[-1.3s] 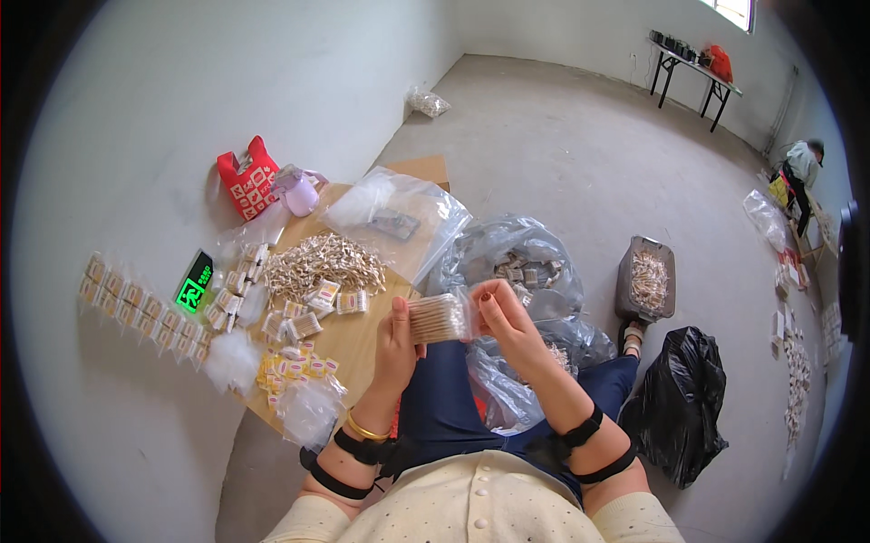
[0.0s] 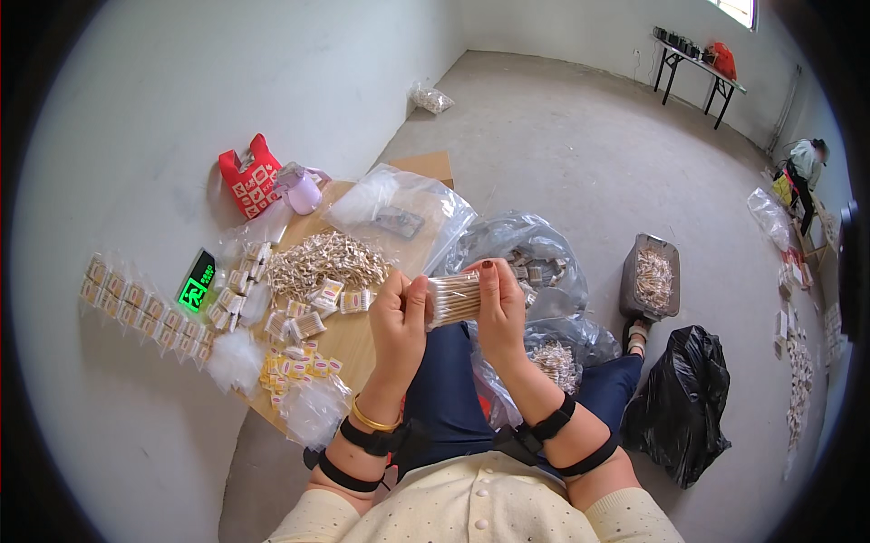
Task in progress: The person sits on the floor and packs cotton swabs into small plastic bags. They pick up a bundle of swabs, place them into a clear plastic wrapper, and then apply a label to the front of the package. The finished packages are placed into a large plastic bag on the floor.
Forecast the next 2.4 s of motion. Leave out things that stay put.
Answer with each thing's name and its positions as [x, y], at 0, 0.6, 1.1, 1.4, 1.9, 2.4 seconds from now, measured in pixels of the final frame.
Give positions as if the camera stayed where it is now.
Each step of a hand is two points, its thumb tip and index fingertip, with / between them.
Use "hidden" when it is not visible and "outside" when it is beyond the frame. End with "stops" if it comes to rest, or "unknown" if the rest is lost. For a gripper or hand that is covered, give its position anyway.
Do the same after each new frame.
bundle of cotton swabs: [455, 299] [470, 297] [484, 303] [499, 296] [517, 301] [594, 323]
small clear plastic bag: [451, 300] [454, 300] [458, 307] [465, 299] [473, 307] [485, 315]
left hand: [423, 278]/[418, 306] [419, 276]/[418, 304] [419, 283]/[423, 306] [444, 288]/[452, 299] [474, 302]/[472, 314] [474, 308]/[470, 321]
right hand: [490, 262]/[471, 276] [496, 265]/[488, 287] [515, 270]/[499, 288] [525, 268]/[508, 284] [543, 272]/[529, 289] [620, 307]/[604, 317]

